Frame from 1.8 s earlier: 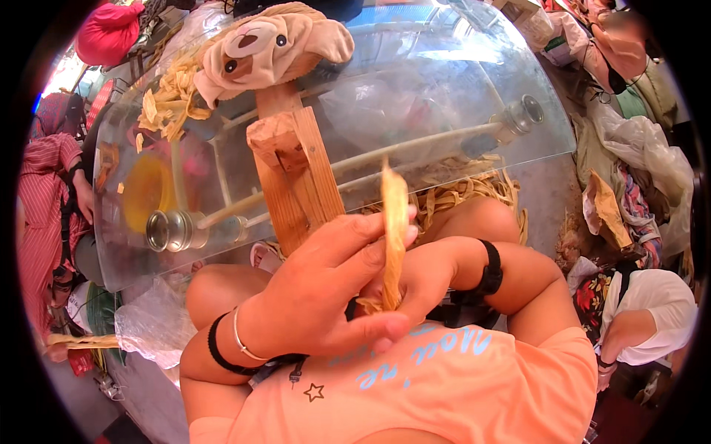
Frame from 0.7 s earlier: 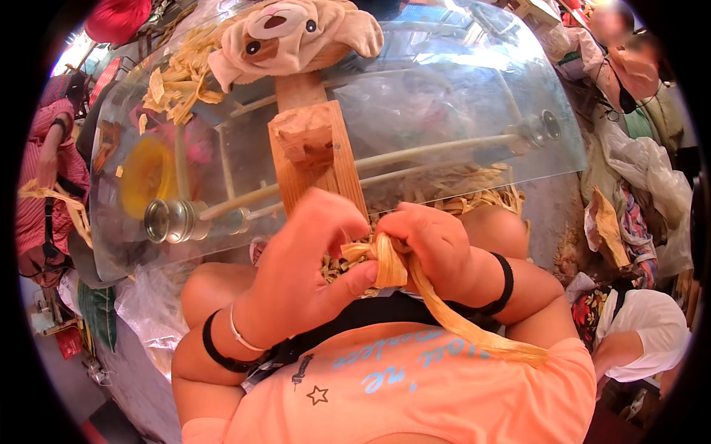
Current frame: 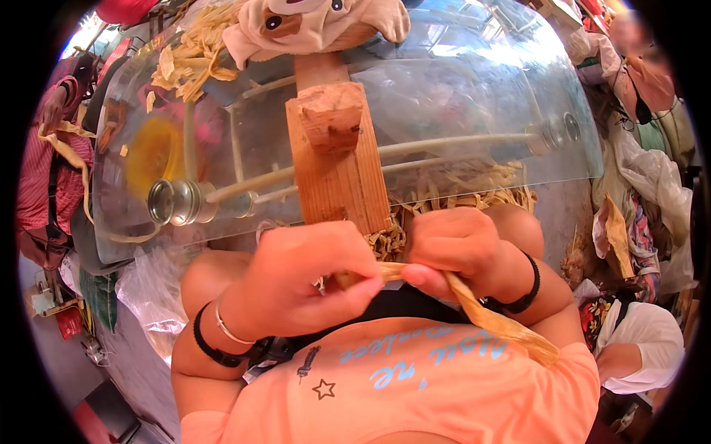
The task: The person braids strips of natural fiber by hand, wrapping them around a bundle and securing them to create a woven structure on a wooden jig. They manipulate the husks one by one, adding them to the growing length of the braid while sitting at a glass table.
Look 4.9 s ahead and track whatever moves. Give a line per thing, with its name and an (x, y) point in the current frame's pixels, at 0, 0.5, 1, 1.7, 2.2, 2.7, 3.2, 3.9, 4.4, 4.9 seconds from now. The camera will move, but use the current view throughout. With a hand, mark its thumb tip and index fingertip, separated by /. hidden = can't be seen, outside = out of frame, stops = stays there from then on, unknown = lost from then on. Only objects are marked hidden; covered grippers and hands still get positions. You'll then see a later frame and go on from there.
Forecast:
long pale yellow fiber strip: (460, 293) (412, 277) (379, 191) (416, 245) (444, 224) (470, 239) (467, 249) (454, 270) (456, 282) (452, 260)
left hand: (366, 283)/(367, 264) (378, 292)/(357, 280) (313, 200)/(307, 193) (351, 252)/(360, 205) (380, 303)/(382, 213) (403, 296)/(394, 284) (373, 266)/(387, 228) (373, 253)/(393, 215) (378, 262)/(393, 232) (387, 265)/(376, 238)
right hand: (399, 272)/(424, 271) (399, 288)/(398, 236) (372, 196)/(375, 178) (467, 203)/(433, 207) (390, 281)/(396, 296) (416, 251)/(401, 244) (407, 288)/(417, 264) (389, 243)/(390, 223) (393, 247)/(401, 230) (394, 248)/(400, 233)

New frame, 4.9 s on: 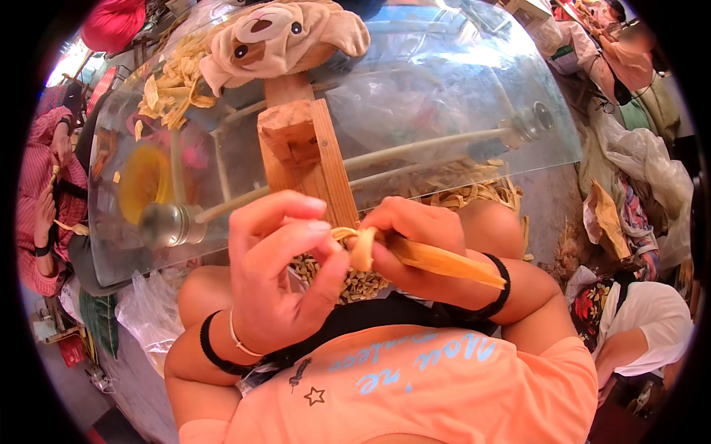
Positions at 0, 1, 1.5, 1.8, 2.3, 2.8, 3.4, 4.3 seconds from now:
long pale yellow fiber strip: (417, 254) (377, 245) (391, 235) (358, 270) (407, 239) (424, 271) (389, 245) (353, 241)
left hand: (352, 262)/(336, 237) (314, 262)/(307, 247) (329, 261)/(325, 247) (363, 273)/(368, 239) (360, 285)/(349, 281) (350, 277)/(360, 247) (354, 251)/(347, 236) (319, 264)/(323, 241)
right hand: (363, 249)/(366, 234) (381, 245)/(402, 255) (436, 175)/(406, 189) (367, 290)/(373, 279) (370, 253)/(356, 252) (376, 288)/(369, 277) (362, 231)/(362, 210) (372, 243)/(377, 227)

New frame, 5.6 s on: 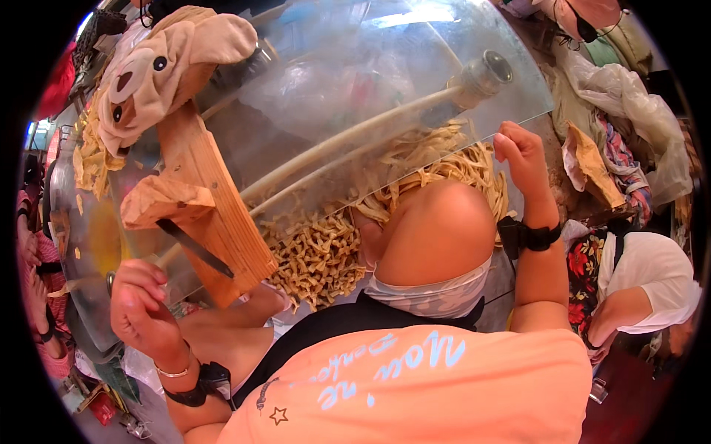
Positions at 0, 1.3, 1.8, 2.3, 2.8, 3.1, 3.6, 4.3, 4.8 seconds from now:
wide pale yellow fiber strip: hidden hidden (308, 302) (332, 292) (296, 345) (282, 352) (255, 276) (210, 325) (282, 352)
left hand: (128, 291)/(153, 314) (120, 283)/(145, 307) (249, 367)/(242, 339) (189, 372)/(170, 324) (235, 374)/(225, 351) (260, 354)/(261, 321) (238, 304)/(264, 312) (209, 355)/(176, 277) (283, 372)/(257, 355)
right hand: (501, 135)/(506, 160) (464, 171)/(462, 168) (314, 338)/(329, 304) (422, 312)/(446, 284) (379, 340)/(394, 325) (307, 400)/(262, 355) (248, 337)/(201, 285) (246, 357)/(248, 347) (308, 340)/(333, 333)

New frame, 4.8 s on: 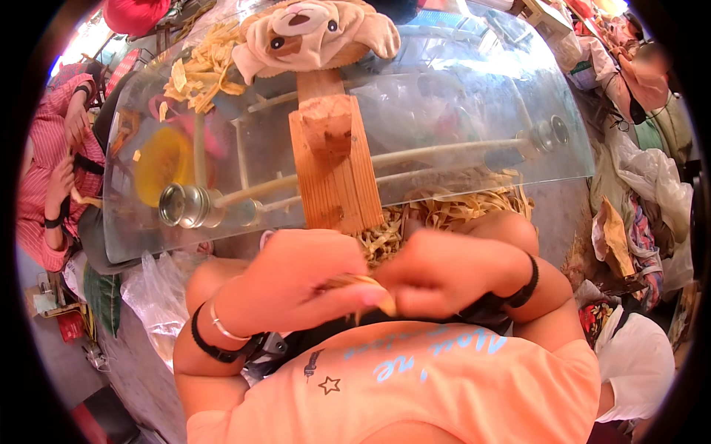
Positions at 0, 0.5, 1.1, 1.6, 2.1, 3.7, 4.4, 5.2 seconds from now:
wide pale yellow fiber strip: (372, 291) (426, 231) (452, 228) (452, 239) (457, 226) (339, 185) (368, 232) (407, 240)
left hand: (379, 301)/(351, 286) (379, 279)/(384, 265) (378, 266)/(388, 232) (385, 261)/(388, 244) (380, 275)/(374, 235) (308, 202)/(298, 196) (337, 216)/(325, 154) (391, 299)/(383, 236)
right hand: (397, 286)/(413, 289) (404, 263)/(413, 288) (405, 276)/(397, 255) (390, 247)/(385, 224) (403, 239)/(404, 234) (363, 178)/(368, 167) (344, 254)/(322, 201) (393, 255)/(391, 289)

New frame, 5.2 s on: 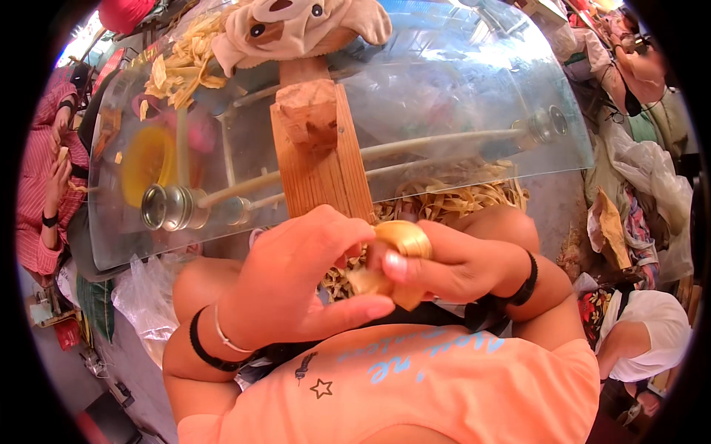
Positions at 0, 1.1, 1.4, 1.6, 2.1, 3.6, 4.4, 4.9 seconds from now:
wide pale yellow fiber strip: (402, 240) (438, 252) (443, 231) (442, 254) (447, 243) (370, 248) (385, 274) (337, 185)
left hand: (385, 305)/(374, 237) (358, 250)/(372, 212) (372, 264)/(368, 234) (361, 238)/(356, 224) (328, 277)/(321, 283) (362, 280)/(377, 207) (330, 271)/(337, 179) (309, 205)/(305, 201)
right hand: (386, 259)/(385, 293) (373, 234)/(389, 231) (377, 226)/(400, 217) (378, 252)/(401, 241) (400, 226)/(406, 221) (358, 295)/(362, 235) (344, 276)/(365, 253) (370, 185)/(371, 164)

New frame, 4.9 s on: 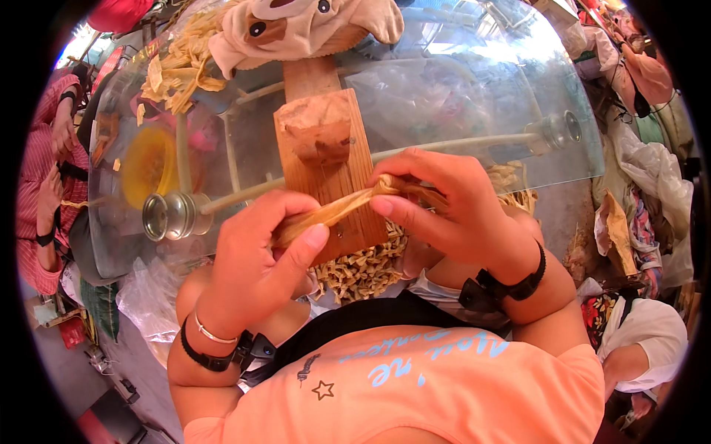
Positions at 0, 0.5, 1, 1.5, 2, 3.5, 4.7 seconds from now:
wide pale yellow fiber strip: (347, 204) (306, 226) (352, 283) (392, 296) (440, 253) (422, 230) (394, 288)
left hand: (317, 226)/(313, 221) (305, 238)/(298, 230) (350, 343)/(340, 251) (388, 323)/(384, 308) (396, 309)/(373, 293) (349, 274)/(339, 224) (375, 316)/(365, 279)
right hand: (383, 204)/(383, 181) (386, 266)/(384, 209) (343, 318)/(334, 301) (404, 282)/(392, 283) (410, 293)/(416, 294) (457, 199)/(399, 207) (375, 321)/(375, 275)

